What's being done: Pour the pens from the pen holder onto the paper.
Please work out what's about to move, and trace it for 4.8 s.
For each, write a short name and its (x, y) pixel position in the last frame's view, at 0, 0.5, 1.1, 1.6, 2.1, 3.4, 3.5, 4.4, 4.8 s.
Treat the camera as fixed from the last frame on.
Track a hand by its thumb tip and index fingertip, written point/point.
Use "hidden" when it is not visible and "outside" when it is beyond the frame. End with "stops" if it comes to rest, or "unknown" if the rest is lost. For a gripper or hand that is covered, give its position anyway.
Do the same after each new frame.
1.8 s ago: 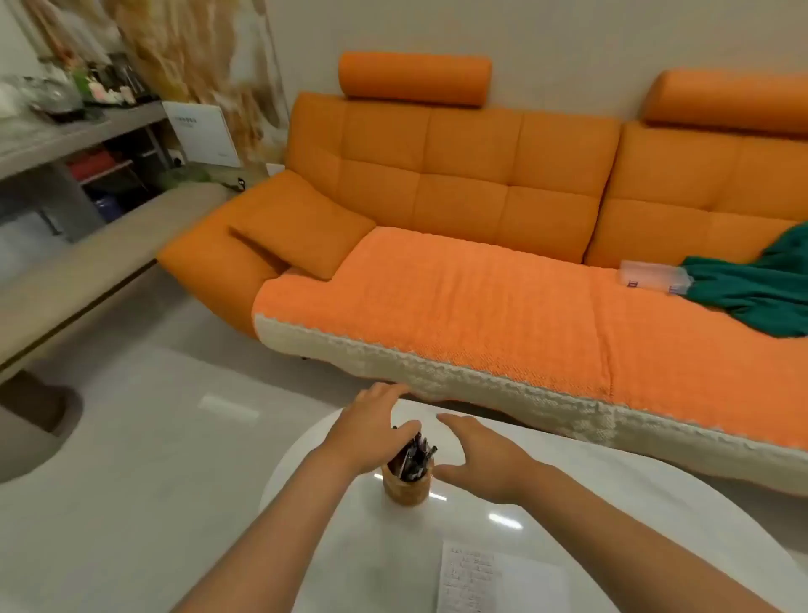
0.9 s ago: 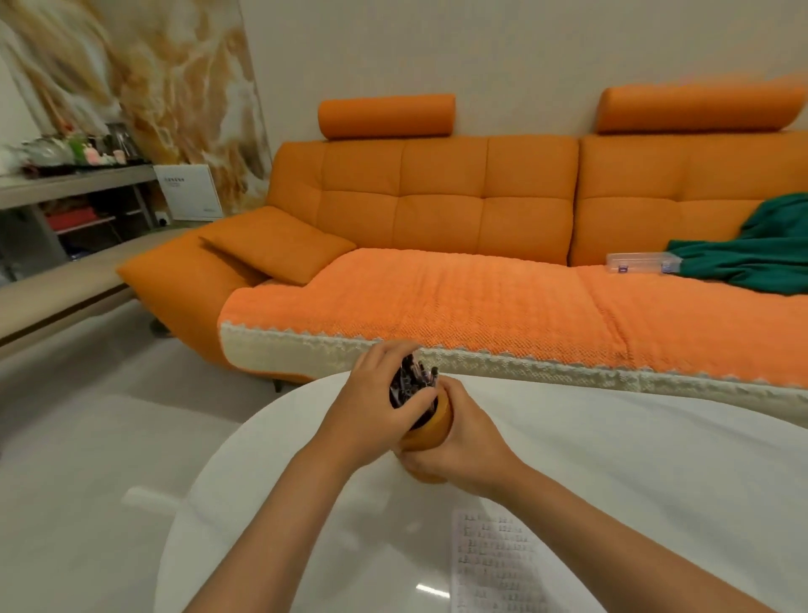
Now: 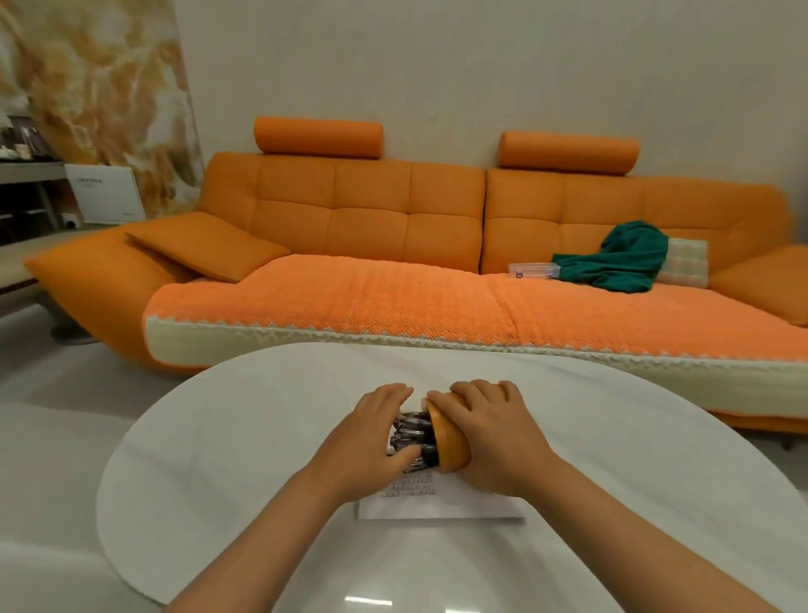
wooden pen holder: (452, 436) (465, 418) (496, 409) (530, 406) (532, 397) (490, 387) (469, 382) (326, 367) (328, 360)
bunch of pens: (412, 439) (431, 448) (451, 448) (429, 449) (425, 456) (442, 473) stops
left hand: (423, 439)/(414, 380) (443, 469)/(433, 421) (445, 465)/(436, 422) (483, 468)/(476, 420) (501, 439)/(502, 423) (455, 400)/(459, 367) (438, 397)/(445, 360) (314, 356)/(296, 332) (321, 355)/(294, 331)
right hand: (438, 469)/(430, 394) (473, 447)/(444, 395) (521, 453)/(479, 396) (558, 446)/(513, 389) (541, 432)/(512, 373) (475, 425)/(503, 350) (455, 422)/(481, 349) (323, 376)/(331, 336) (324, 366)/(337, 333)

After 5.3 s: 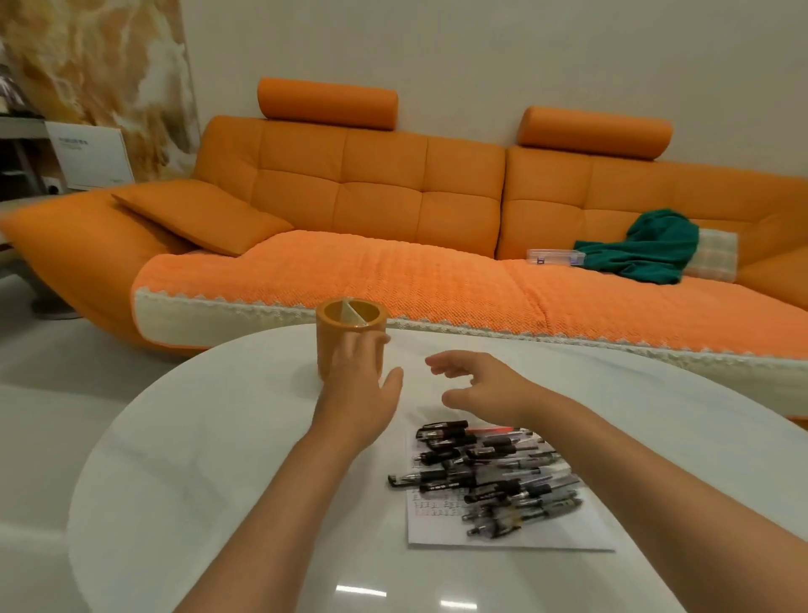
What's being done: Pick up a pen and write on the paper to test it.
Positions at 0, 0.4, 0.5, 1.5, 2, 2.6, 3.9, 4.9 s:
bunch of pens: (490, 476) (472, 474) (471, 474) (463, 449) (443, 433) (323, 442) (345, 451) (301, 457)
left hand: (399, 361)/(387, 332) (470, 447)/(461, 415) (473, 446)/(464, 415) (427, 429)/(441, 430) (390, 386)/(403, 384) (320, 458)/(303, 421) (351, 452)/(324, 390) (467, 440)/(465, 405)
right hand: (443, 395)/(425, 357) (523, 528)/(469, 415) (524, 533)/(469, 419) (501, 462)/(489, 443) (455, 436)/(429, 421) (316, 453)/(290, 436) (385, 439)/(364, 387) (520, 433)/(509, 428)

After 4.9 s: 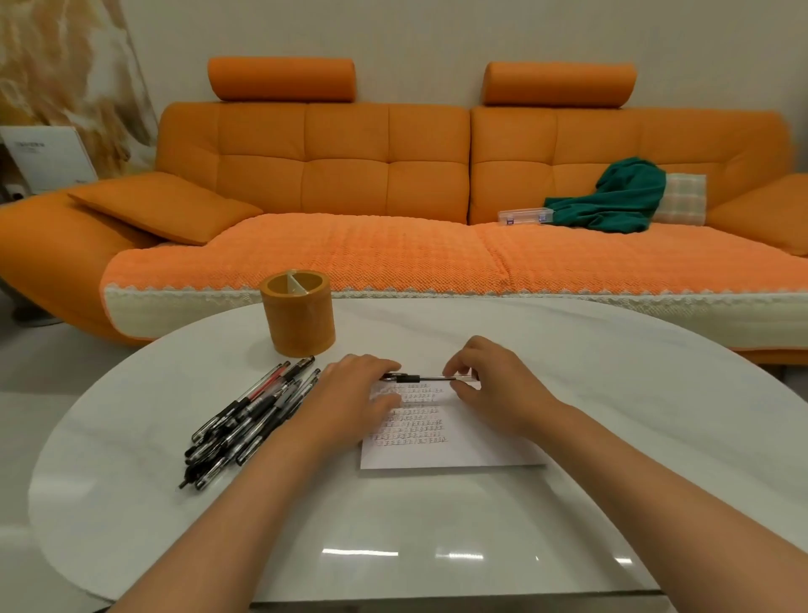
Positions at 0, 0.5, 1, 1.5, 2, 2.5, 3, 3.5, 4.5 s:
clear pen with black grip: (423, 378) (426, 376) (453, 386) (464, 392) (485, 390) (437, 381) (445, 401) (433, 410) (436, 421)
clear pen cap with black clip: (391, 377) (393, 376) (396, 385) (401, 387) (399, 405) (400, 401) (394, 406) stops
left hand: (401, 389)/(402, 359) (400, 380)/(402, 368) (403, 382)/(404, 380) (391, 383)/(393, 384) (403, 409)/(406, 388) (400, 409)/(407, 386) (392, 418)/(402, 386) (389, 426)/(399, 388) (388, 427)/(398, 390)
right hand: (452, 379)/(443, 376) (426, 373)/(413, 370) (410, 380)/(411, 390) (404, 388)/(410, 357) (448, 384)/(438, 360) (435, 384)/(407, 354) (406, 428)/(410, 427) (390, 435)/(404, 436) (389, 441)/(404, 443)

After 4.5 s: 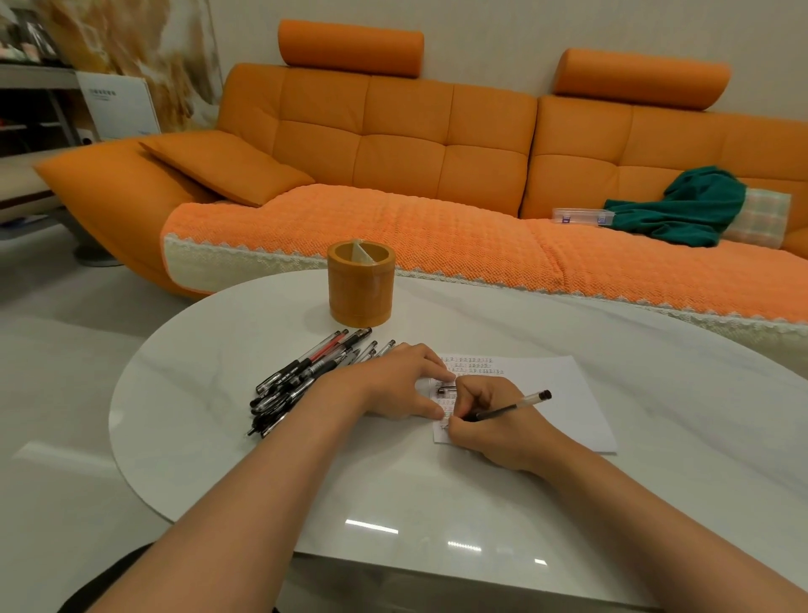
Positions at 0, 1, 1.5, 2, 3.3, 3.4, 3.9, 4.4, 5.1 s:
bunch of pens: (307, 377) (307, 377) (307, 377) (307, 377) (307, 377) (307, 377) (307, 377) (336, 391) (342, 373)
clear pen with black grip: (500, 409) (521, 394) (512, 377) (509, 366) (498, 372) (500, 368) (463, 330) stops
clear pen cap with black clip: (446, 388) (451, 389) (456, 387) (451, 363) (469, 364) (470, 361) (441, 327) (438, 325) (433, 323)
left hand: (446, 409)/(456, 374) (445, 409)/(454, 372) (452, 390)/(457, 377) (437, 353)/(448, 357) (442, 368)/(442, 347) (452, 396)/(445, 352) (401, 358)/(398, 326) (382, 361)/(379, 331) (372, 386)/(369, 373)
right hand: (449, 423)/(465, 426) (465, 406)/(477, 409) (518, 360)/(487, 337) (507, 365)/(484, 360) (508, 381)/(489, 369) (514, 372)/(488, 362) (477, 327)/(460, 323) (424, 335)/(404, 329) (386, 382)/(380, 377)

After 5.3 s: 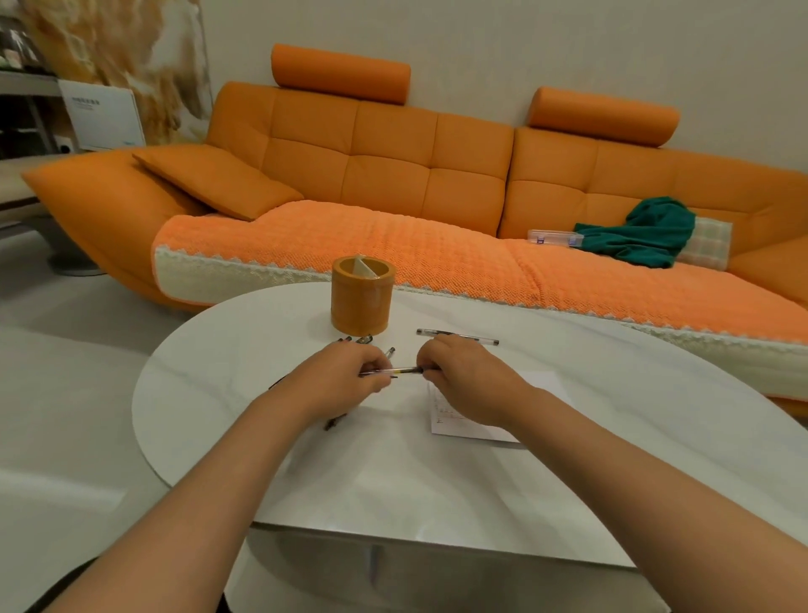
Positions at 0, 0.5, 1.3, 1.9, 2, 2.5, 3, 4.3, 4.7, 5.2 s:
dark retractable pen: (398, 372) (457, 400) (460, 384) (511, 366) (510, 383) (503, 401) (501, 409) (505, 400) (502, 407) (505, 408)
left hand: (393, 372)/(394, 373) (425, 368)/(429, 371) (456, 397)/(457, 368) (455, 404)/(457, 370) (456, 406)/(456, 371) (453, 412)/(453, 369) stops
right hand: (426, 366)/(418, 365) (432, 407)/(487, 411) (473, 392)/(454, 377) (480, 360)/(467, 377) (470, 401)/(466, 400) (457, 417)/(473, 419) stops

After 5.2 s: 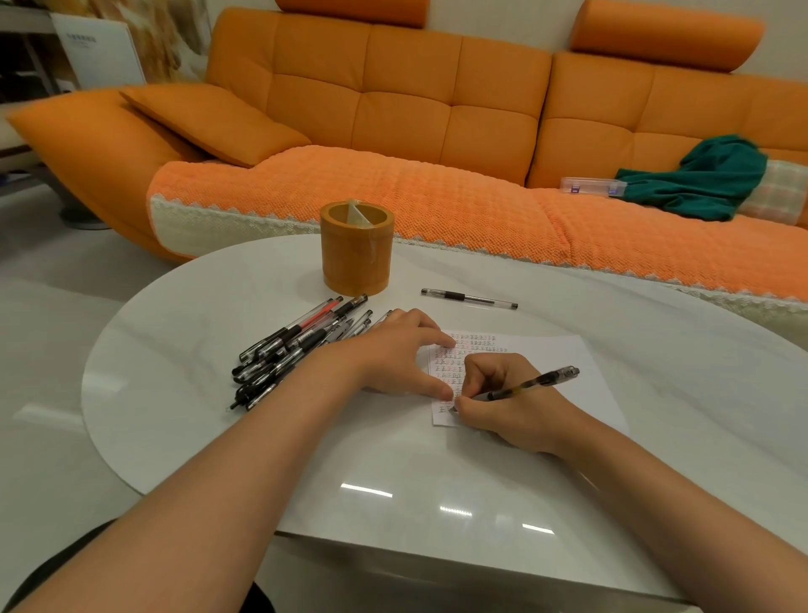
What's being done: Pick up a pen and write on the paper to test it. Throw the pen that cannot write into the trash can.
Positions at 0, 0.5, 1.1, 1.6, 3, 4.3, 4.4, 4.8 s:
dark retractable pen: (518, 388) (518, 384) (516, 388) (524, 376) (498, 358) outside stops
left hand: (453, 390)/(458, 337) (452, 389)/(457, 336) (452, 389)/(457, 336) (452, 390)/(457, 336) (388, 332)/(389, 318) outside outside (792, 461)/(778, 415)
right hand: (456, 401)/(478, 404) (457, 399)/(478, 402) (453, 397)/(476, 403) (462, 395)/(484, 398) (484, 353)/(500, 359) outside outside outside

